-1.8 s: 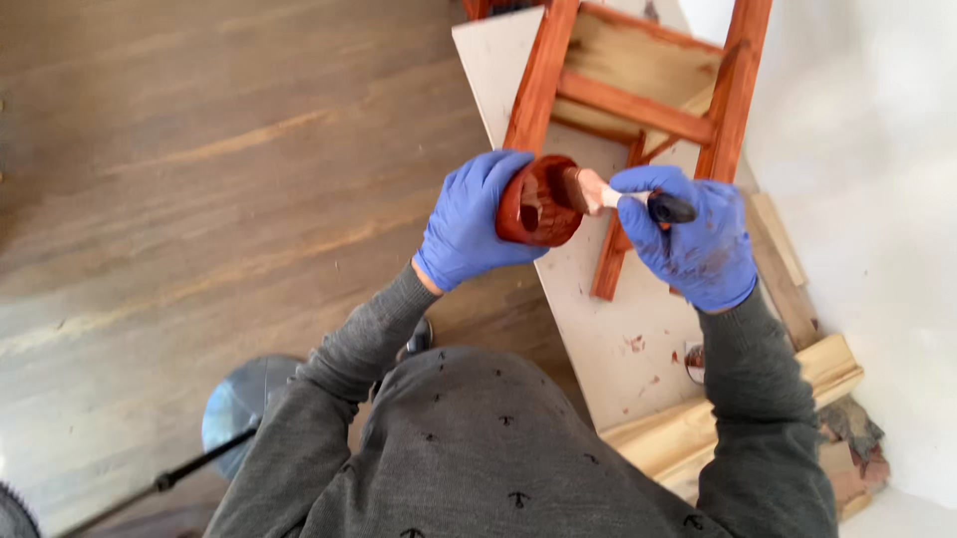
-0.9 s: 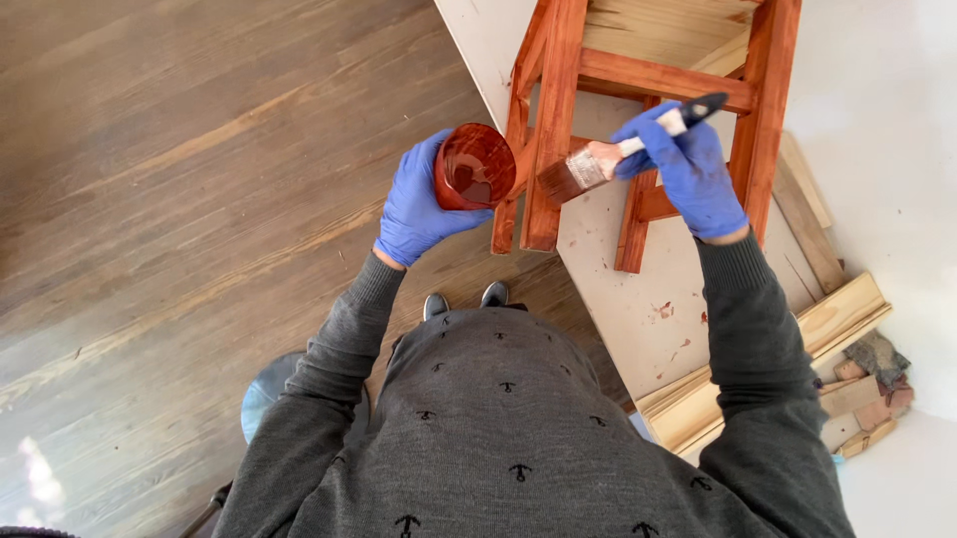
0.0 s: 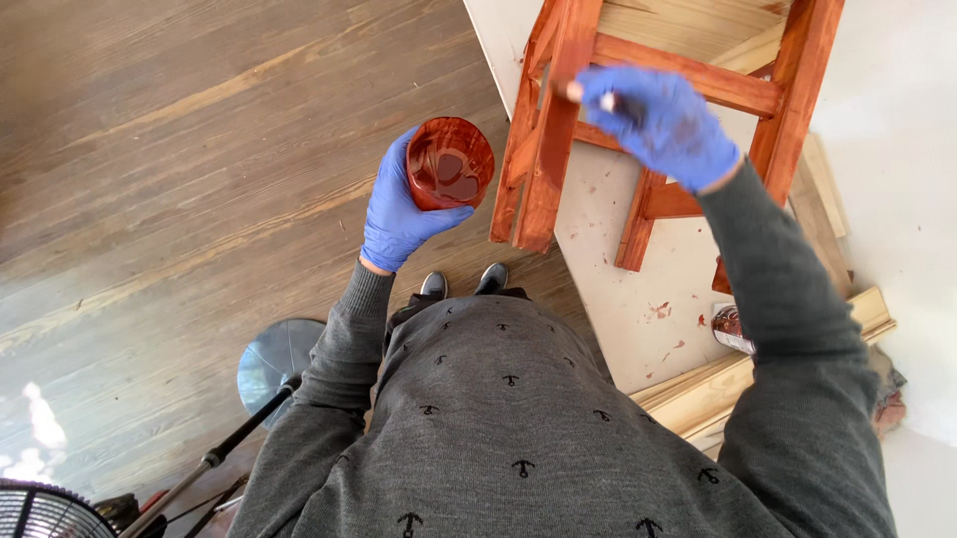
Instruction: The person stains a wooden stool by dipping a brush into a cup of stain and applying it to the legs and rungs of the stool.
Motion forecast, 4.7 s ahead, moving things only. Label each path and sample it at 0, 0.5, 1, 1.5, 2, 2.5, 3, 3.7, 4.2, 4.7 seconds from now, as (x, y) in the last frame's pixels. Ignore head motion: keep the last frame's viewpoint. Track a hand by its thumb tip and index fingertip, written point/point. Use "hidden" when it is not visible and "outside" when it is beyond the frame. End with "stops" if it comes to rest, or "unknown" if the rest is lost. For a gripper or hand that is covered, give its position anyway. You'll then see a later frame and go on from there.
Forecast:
red cup of stain: (450, 163) (439, 186) (426, 213) (432, 217) (441, 185) (452, 153) (431, 132) (372, 95) (397, 67) outside
paintbrush with black-tipped handle: (595, 99) (612, 156) (612, 184) (612, 212) (604, 210) (597, 207) (605, 113) outside (614, 102) outside
left hand: (468, 206)/(423, 130) (450, 232)/(419, 149) (431, 259)/(410, 174) (433, 275)/(418, 184) (446, 245)/(427, 153) (460, 202)/(436, 114) (436, 181)/(420, 88) (363, 138)/(375, 48) (378, 118)/(399, 41) (431, 39)/outside
right hand: (592, 107)/(583, 97) (594, 172)/(586, 167) unknown

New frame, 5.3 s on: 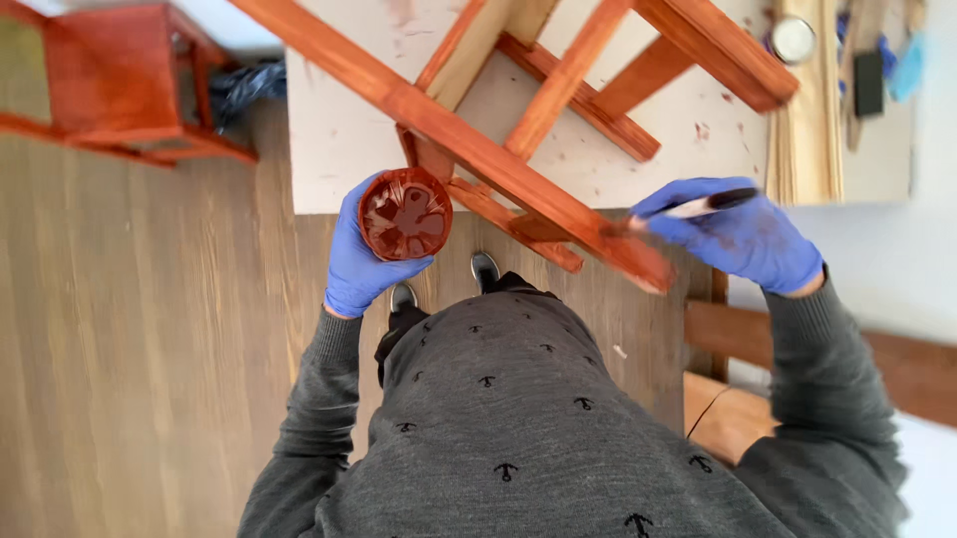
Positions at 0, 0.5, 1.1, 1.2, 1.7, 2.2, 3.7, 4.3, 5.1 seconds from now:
red cup of stain: (405, 215) (410, 232) (455, 225) (464, 223) (466, 222) (410, 209) (442, 254) (439, 262) (445, 261)
paintbrush with black-tipped handle: (676, 212) (635, 226) (588, 227) (586, 225) (630, 270) (624, 253) (579, 292) (524, 259) (635, 325)
left hand: (424, 257)/(375, 172) (401, 275)/(401, 180) (445, 274)/(456, 178) (451, 275)/(464, 181) (454, 268)/(468, 180) (370, 246)/(419, 165) (425, 299)/(446, 213) (429, 310)/(440, 226) (436, 306)/(446, 225)
right hand: (635, 243)/(626, 230) (607, 222)/(636, 221) (572, 224)/(590, 216) (567, 214)/(581, 203) (631, 253)/(647, 241) (598, 238)/(607, 227) (575, 271)/(598, 261) (514, 248)/(529, 234) (629, 302)/(654, 304)

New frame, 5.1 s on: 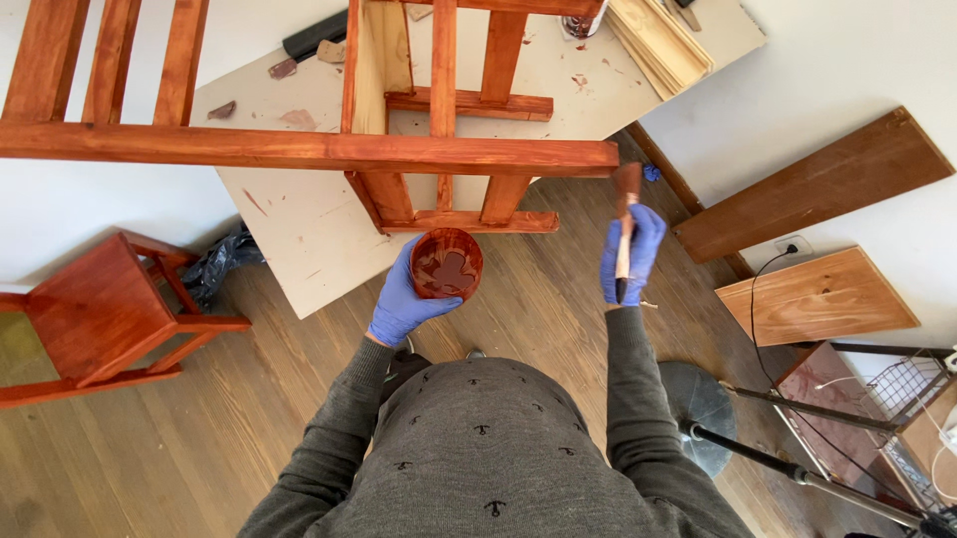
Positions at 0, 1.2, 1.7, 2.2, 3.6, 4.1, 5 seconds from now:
red cup of stain: (446, 265) (463, 276) (457, 280) (430, 286) (291, 263) (304, 261) (348, 248)
paintbrush with black-tipped handle: (625, 232) (628, 227) (541, 223) (609, 230) (395, 226) (470, 220) (479, 213)
left hand: (459, 304)/(430, 237) (474, 320)/(451, 248) (468, 325)/(444, 254) (448, 324)/(417, 259) (306, 306)/(277, 233) (308, 304)/(290, 232) (364, 287)/(334, 216)
right hand: (609, 218)/(628, 205) (613, 217)/(633, 204) (536, 215)/(550, 200) (591, 221)/(612, 210) (385, 211)/(397, 195) (456, 210)/(469, 193) (465, 203)/(476, 181)

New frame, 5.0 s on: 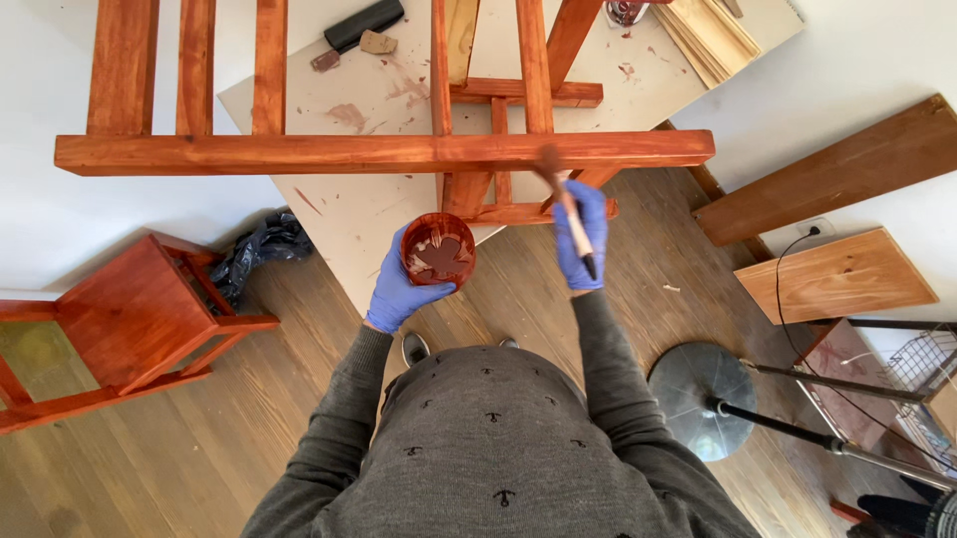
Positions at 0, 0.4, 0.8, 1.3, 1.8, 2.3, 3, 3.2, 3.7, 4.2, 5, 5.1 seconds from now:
red cup of stain: (438, 251) (458, 249) (447, 254) (457, 254) (458, 252) (405, 267) (371, 284) (362, 288) (345, 277) (346, 252) (363, 219) (366, 215)
paintbrush with black-tipped handle: (570, 212) (664, 216) (550, 223) (669, 227) (562, 213) (575, 158) (575, 150) (624, 164) (433, 173) (492, 212) (398, 187) (404, 183)
left hand: (457, 289)/(422, 219) (482, 282)/(452, 220) (474, 289)/(447, 227) (477, 290)/(456, 225) (476, 290)/(460, 226) (429, 307)/(414, 240) (386, 327)/(355, 255) (375, 328)/(348, 259) (363, 318)/(329, 250) (362, 297)/(325, 226) (404, 251)/(340, 179) (408, 246)/(346, 174)
right hand: (553, 202)/(568, 181) (662, 199)/(692, 197) (537, 220)/(544, 195) (663, 208)/(693, 204) (539, 206)/(550, 180) (566, 149)/(572, 139) (546, 140)/(556, 135) (601, 147)/(614, 139) (405, 165)/(408, 148) (468, 199)/(488, 184) (359, 191)/(369, 185) (363, 185)/(373, 179)

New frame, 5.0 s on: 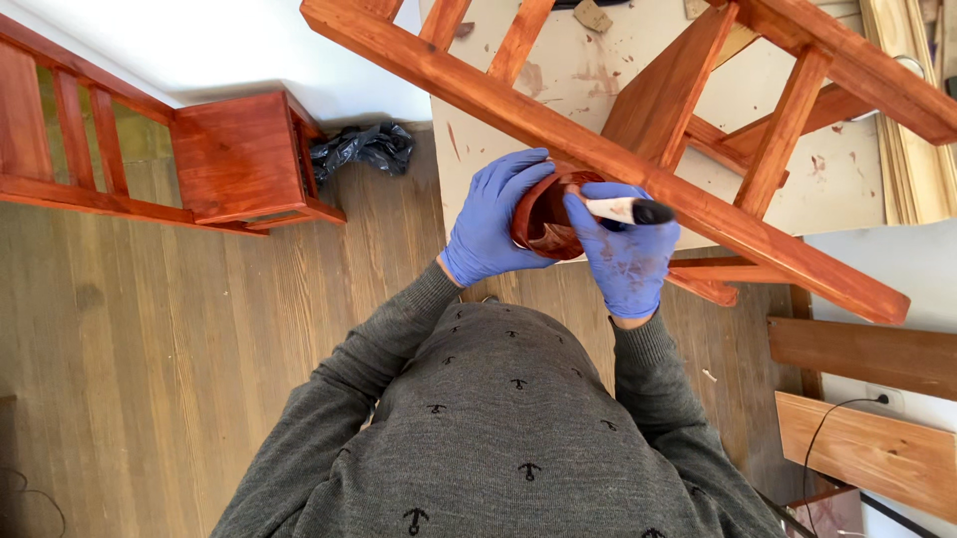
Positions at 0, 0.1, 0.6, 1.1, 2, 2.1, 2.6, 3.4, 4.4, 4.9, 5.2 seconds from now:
red cup of stain: (549, 214) (553, 211) (569, 204) (531, 197) (474, 180) (468, 174) (462, 181) (471, 189) (452, 192) (455, 207) (476, 213)
paintbrush with black-tipped handle: (610, 208) (618, 207) (664, 218) (640, 237) (554, 226) (571, 238) (621, 230) (639, 168) (641, 180) (627, 206) (714, 273)
left hand: (567, 262)/(552, 167) (573, 259)/(560, 165) (580, 243)/(564, 158) (544, 237)/(522, 156) (476, 224)/(477, 138) (467, 230)/(470, 141) (451, 228)/(460, 149) (458, 229)/(470, 155) (441, 235)/(455, 162) (439, 247)/(457, 180) (462, 257)/(479, 181)
right hand: (568, 190)/(585, 192) (575, 187)/(591, 188) (637, 186)/(644, 190) (623, 211)/(622, 206) (565, 214)/(566, 212) (593, 232)/(583, 227) (626, 224)/(637, 222) (654, 158)/(659, 164) (649, 171)/(652, 179) (609, 179)/(624, 176) (711, 251)/(716, 258)

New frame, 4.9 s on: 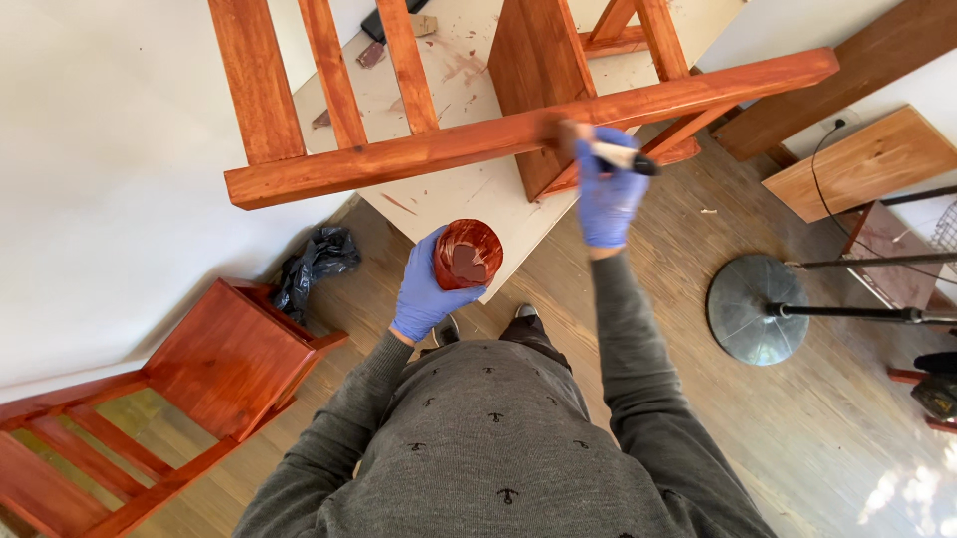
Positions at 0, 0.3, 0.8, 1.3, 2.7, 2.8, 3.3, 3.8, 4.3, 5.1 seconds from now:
red cup of stain: (467, 256) (486, 246) (503, 242) (534, 237) (414, 291) (401, 293) (364, 300) (372, 293) (387, 271) (345, 262)
paintbrush with black-tipped handle: (598, 148) (698, 144) (576, 191) (709, 163) (469, 226) (488, 212) (530, 203) (474, 209) (511, 205) (636, 165)
left hand: (481, 295)/(449, 234) (505, 288)/(465, 222) (529, 277)/(482, 223) (561, 272)/(511, 219) (452, 316)/(384, 276) (438, 320)/(370, 278) (397, 329)/(332, 282) (407, 321)/(343, 274) (422, 304)/(361, 256) (369, 300)/(315, 240)
right hand: (566, 140)/(578, 129) (681, 130)/(691, 132) (565, 189)/(570, 179) (700, 145)/(707, 148) (454, 226)/(458, 223) (469, 218)/(481, 210) (519, 187)/(526, 195) (453, 207)/(455, 201) (496, 198)/(505, 195) (619, 145)/(640, 144)

